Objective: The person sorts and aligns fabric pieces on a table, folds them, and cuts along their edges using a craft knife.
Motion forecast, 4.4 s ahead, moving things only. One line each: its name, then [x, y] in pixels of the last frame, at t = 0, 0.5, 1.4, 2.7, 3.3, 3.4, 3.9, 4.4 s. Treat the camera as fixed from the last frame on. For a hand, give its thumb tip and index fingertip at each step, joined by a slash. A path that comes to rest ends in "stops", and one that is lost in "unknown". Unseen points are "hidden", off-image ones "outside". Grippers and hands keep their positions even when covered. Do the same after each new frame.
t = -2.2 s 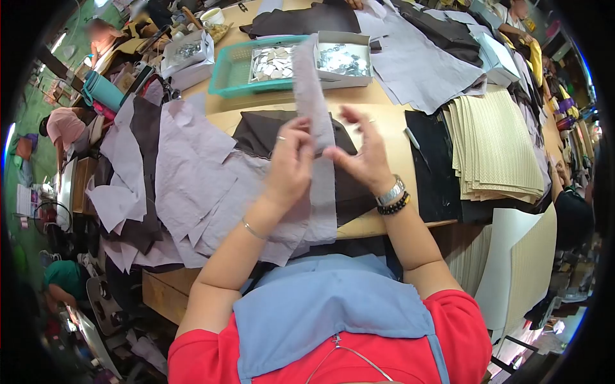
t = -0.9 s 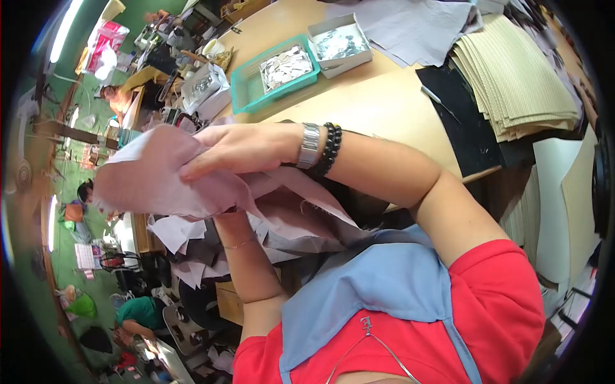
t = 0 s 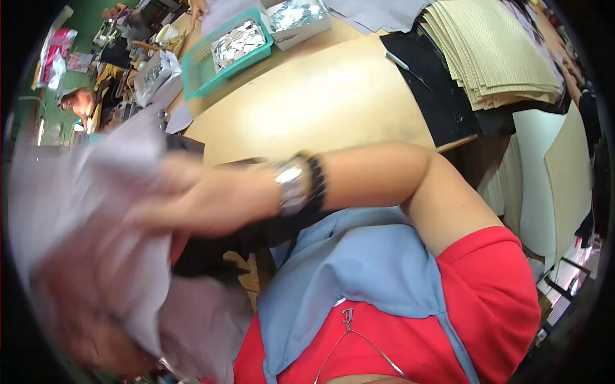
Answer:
lavender and dark brown sewn fabric piece: [135, 250] [304, 171] [316, 179] [314, 188] hidden hidden hidden [317, 185]
grey-handled craft knife: [402, 65] [402, 65] [397, 53] [338, 116] [354, 101] [357, 96] [359, 91] [359, 89]
left hand: [81, 225]/[67, 215] [295, 115]/[282, 100] [325, 146]/[305, 116] [330, 153]/[305, 116] unknown
right hand: [131, 212]/[111, 191] [359, 98]/[359, 56] [412, 71]/[414, 70] [318, 130]/[313, 126] [332, 117]/[332, 114] [334, 110]/[334, 107] [337, 102]/[338, 97] [337, 100]/[339, 96]

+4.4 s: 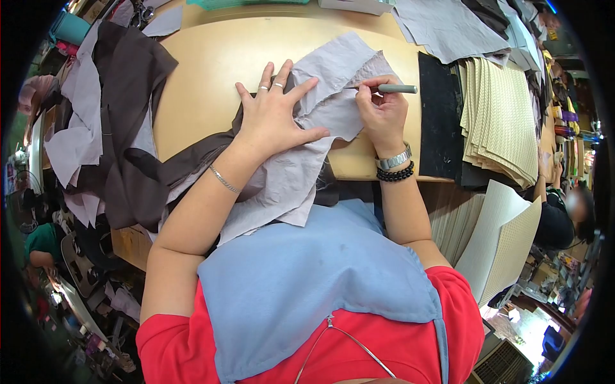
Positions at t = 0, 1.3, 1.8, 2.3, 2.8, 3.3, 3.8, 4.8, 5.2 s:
grey-handled craft knife: [385, 88] [356, 95] [356, 97] [357, 97] [352, 100] [359, 98] [357, 98] [353, 105] [387, 87]
right hand: [360, 86]/[364, 84] [332, 104]/[334, 101] [331, 107]/[332, 103] [333, 105]/[334, 101] [328, 109]/[329, 105] [335, 104]/[337, 103] [333, 105]/[336, 102] [333, 114]/[333, 110] [373, 91]/[371, 86]

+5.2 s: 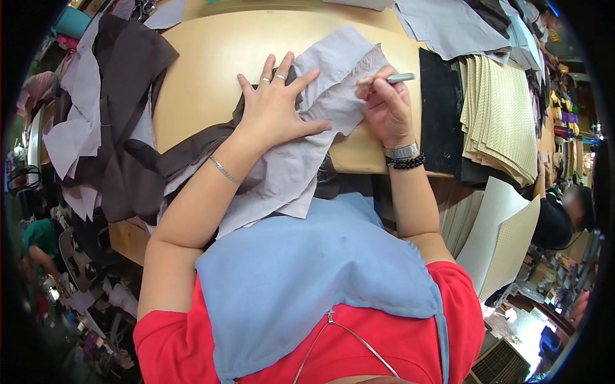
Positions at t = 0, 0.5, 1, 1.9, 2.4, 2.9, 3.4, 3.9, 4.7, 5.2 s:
lavender and dark brown sewn fabric piece: [291, 156] [291, 154] [292, 154] [294, 155] [297, 150] [299, 137] [300, 138] hidden hidden [300, 142]
grey-handled craft knife: [388, 80] [369, 91] [361, 90] [374, 85] [391, 76] [391, 80] [382, 74] [384, 75] [394, 38] [392, 35]
left hand: [322, 127]/[316, 72] [323, 127]/[319, 74] [324, 128]/[319, 73] [325, 127]/[317, 74] [325, 128]/[317, 74] [346, 107]/[340, 57] [346, 107]/[340, 58] unknown
right hand: [374, 84]/[372, 79] [343, 95]/[346, 89] [338, 96]/[341, 91] [354, 84]/[359, 81] [373, 73]/[376, 69] [370, 78]/[375, 72] [366, 74]/[369, 70] [364, 75]/[369, 70] [380, 45]/[382, 42] [380, 42]/[382, 40]

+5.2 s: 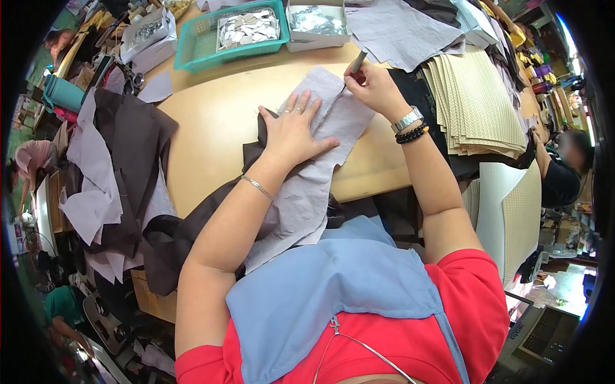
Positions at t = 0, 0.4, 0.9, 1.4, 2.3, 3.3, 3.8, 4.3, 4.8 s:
lavender and dark brown sewn fabric piece: [301, 184] [300, 183] [299, 181] [297, 178] [292, 172] [301, 169] stops
grey-handled craft knife: [355, 69] [358, 65] [359, 61] [383, 49] [392, 82] stops
right hand: [347, 78]/[348, 75] [352, 73]/[354, 70] [355, 68]/[358, 67] [380, 55]/[382, 52] [373, 101]/[372, 97] [346, 114]/[346, 106] [345, 115]/[342, 105] [344, 114]/[342, 104] [344, 109]/[348, 92]

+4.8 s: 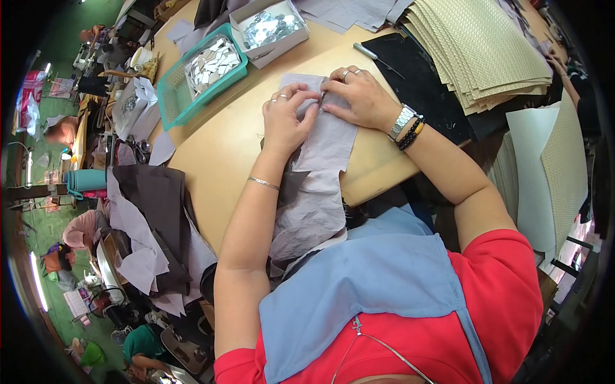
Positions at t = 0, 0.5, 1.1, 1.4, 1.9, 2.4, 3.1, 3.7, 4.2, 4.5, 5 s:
lavender and dark brown sewn fabric piece: [309, 182] [311, 183] [311, 183] [311, 182] [309, 186] [309, 189] [309, 194] [309, 198] [307, 204] stops
left hand: [316, 109]/[315, 96] [325, 110]/[322, 90] [328, 112]/[322, 89] [325, 115]/[321, 94] [319, 139]/[313, 119] unknown
right hand: [329, 108]/[326, 88] [331, 98]/[331, 75] [333, 99]/[327, 81] [333, 101]/[326, 86] [332, 103]/[324, 94] [336, 111]/[321, 105] [337, 124]/[317, 119] [335, 140]/[314, 132] [330, 154]/[311, 144] [328, 162]/[310, 153] [333, 177]/[307, 166]

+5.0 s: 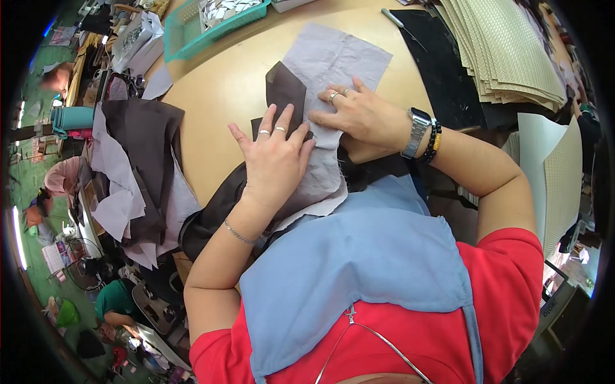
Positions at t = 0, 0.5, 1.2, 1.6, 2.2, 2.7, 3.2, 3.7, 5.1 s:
lavender and dark brown sewn fabric piece: [306, 156] [306, 157] [307, 149] [303, 153] [306, 150] [301, 150] [282, 63] [276, 70] [560, 106]
left hand: [310, 143]/[303, 128] [305, 141]/[300, 127] [306, 141]/[305, 126] [306, 141]/[304, 124] [305, 145]/[298, 119] [287, 118]/[273, 86] [154, 79]/[148, 84] [291, 124]/[287, 110] [293, 130]/[288, 128]
right hand: [341, 129]/[316, 112] [339, 126]/[315, 116] [367, 50]/[351, 35] [332, 133]/[317, 112] [351, 62]/[347, 39] [378, 75]/[367, 37] [400, 28]/[400, 9] [349, 79]/[352, 49] unknown

